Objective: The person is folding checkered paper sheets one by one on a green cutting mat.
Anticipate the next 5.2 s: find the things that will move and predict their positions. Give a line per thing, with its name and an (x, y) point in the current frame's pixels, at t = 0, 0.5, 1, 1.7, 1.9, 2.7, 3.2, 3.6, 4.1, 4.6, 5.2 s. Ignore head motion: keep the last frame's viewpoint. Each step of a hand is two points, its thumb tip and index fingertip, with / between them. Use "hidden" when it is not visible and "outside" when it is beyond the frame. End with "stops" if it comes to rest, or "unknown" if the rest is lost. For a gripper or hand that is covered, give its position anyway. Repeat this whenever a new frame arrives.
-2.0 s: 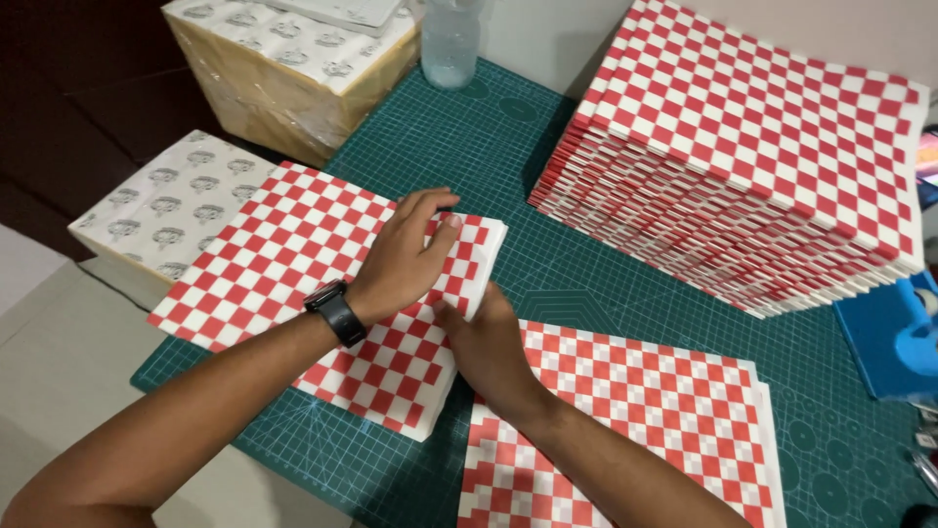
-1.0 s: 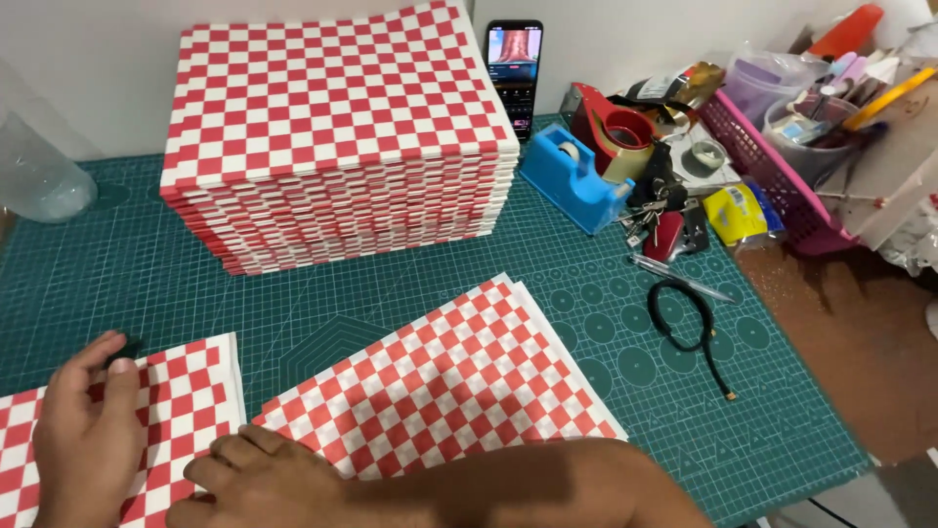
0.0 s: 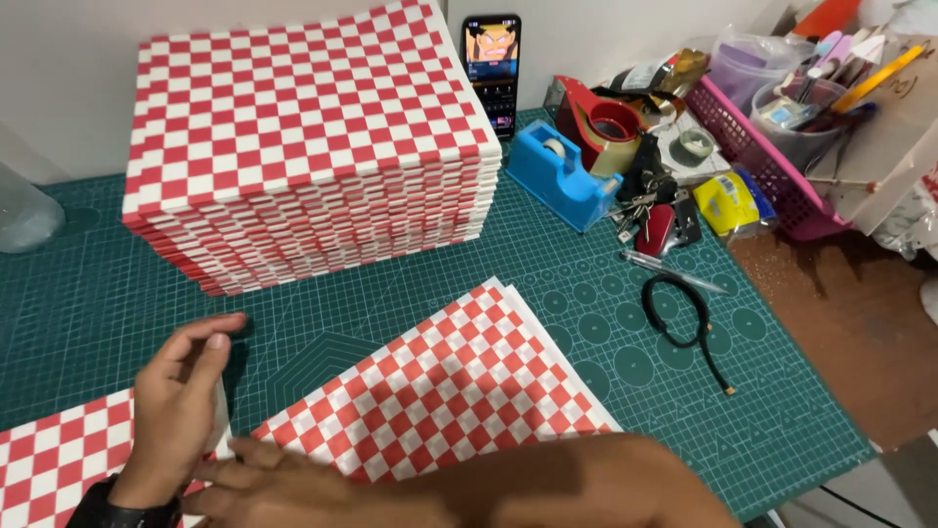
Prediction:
thin pile of red-and-white checkered sheets: (437, 414) (437, 414) (437, 414) (437, 414) (437, 414) (437, 414) (444, 427) stops
left hand: (221, 337)/(238, 322) (272, 360)/(271, 341) (237, 346)/(245, 332) (199, 333)/(215, 325) (245, 328)/(252, 323) (434, 338)/(434, 315) (433, 342)/(430, 317) (434, 340)/(434, 327) (429, 348)/(445, 347) (449, 358)/(445, 318) (432, 366)/(442, 366)
right hand: outside/(193, 525) (474, 358)/(468, 346) (481, 368)/(473, 351) (481, 369)/(471, 351) (482, 369)/(471, 350) (482, 357)/(471, 345) (510, 319)/(507, 288) (506, 333)/(510, 321) (528, 395)/(497, 323) (510, 345)/(498, 318) (508, 323)/(501, 297)

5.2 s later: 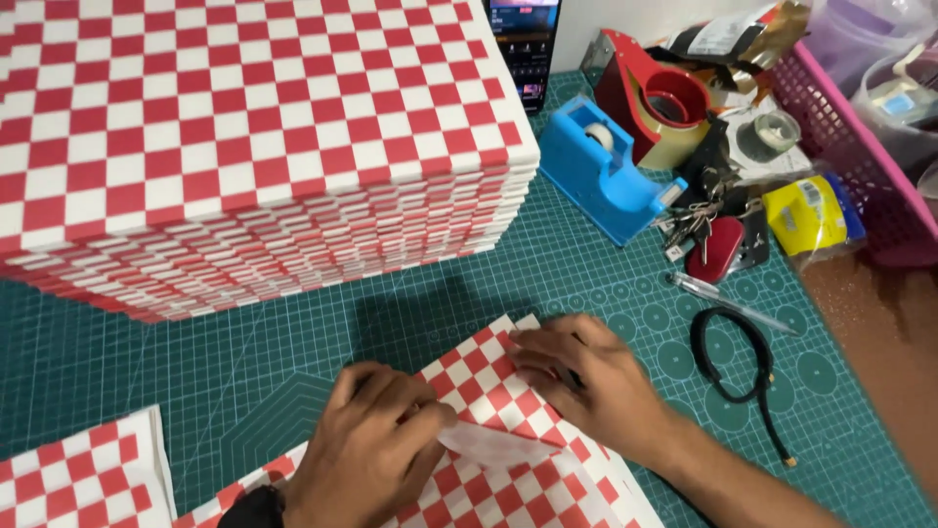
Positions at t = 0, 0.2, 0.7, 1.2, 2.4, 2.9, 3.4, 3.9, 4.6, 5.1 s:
thin pile of red-and-white checkered sheets: (440, 496) (446, 489) (439, 501) (438, 505) (450, 486) (441, 499) (438, 504) (453, 481) (458, 462) (457, 465)
left hand: (428, 426)/(441, 429) (430, 417)/(439, 423) (447, 416)/(435, 415) (447, 424)/(445, 399) (426, 421)/(447, 414) (429, 413)/(443, 422) (429, 412)/(448, 421) (416, 423)/(443, 424) (419, 423)/(448, 424) (463, 457)/(453, 408)
right hand: (526, 372)/(519, 338) (526, 376)/(517, 341) (526, 370)/(523, 331) (539, 361)/(541, 315) (541, 351)/(525, 315) (544, 368)/(537, 361) (548, 360)/(539, 336) (538, 376)/(532, 336) (530, 366)/(524, 336) (526, 364)/(520, 332)

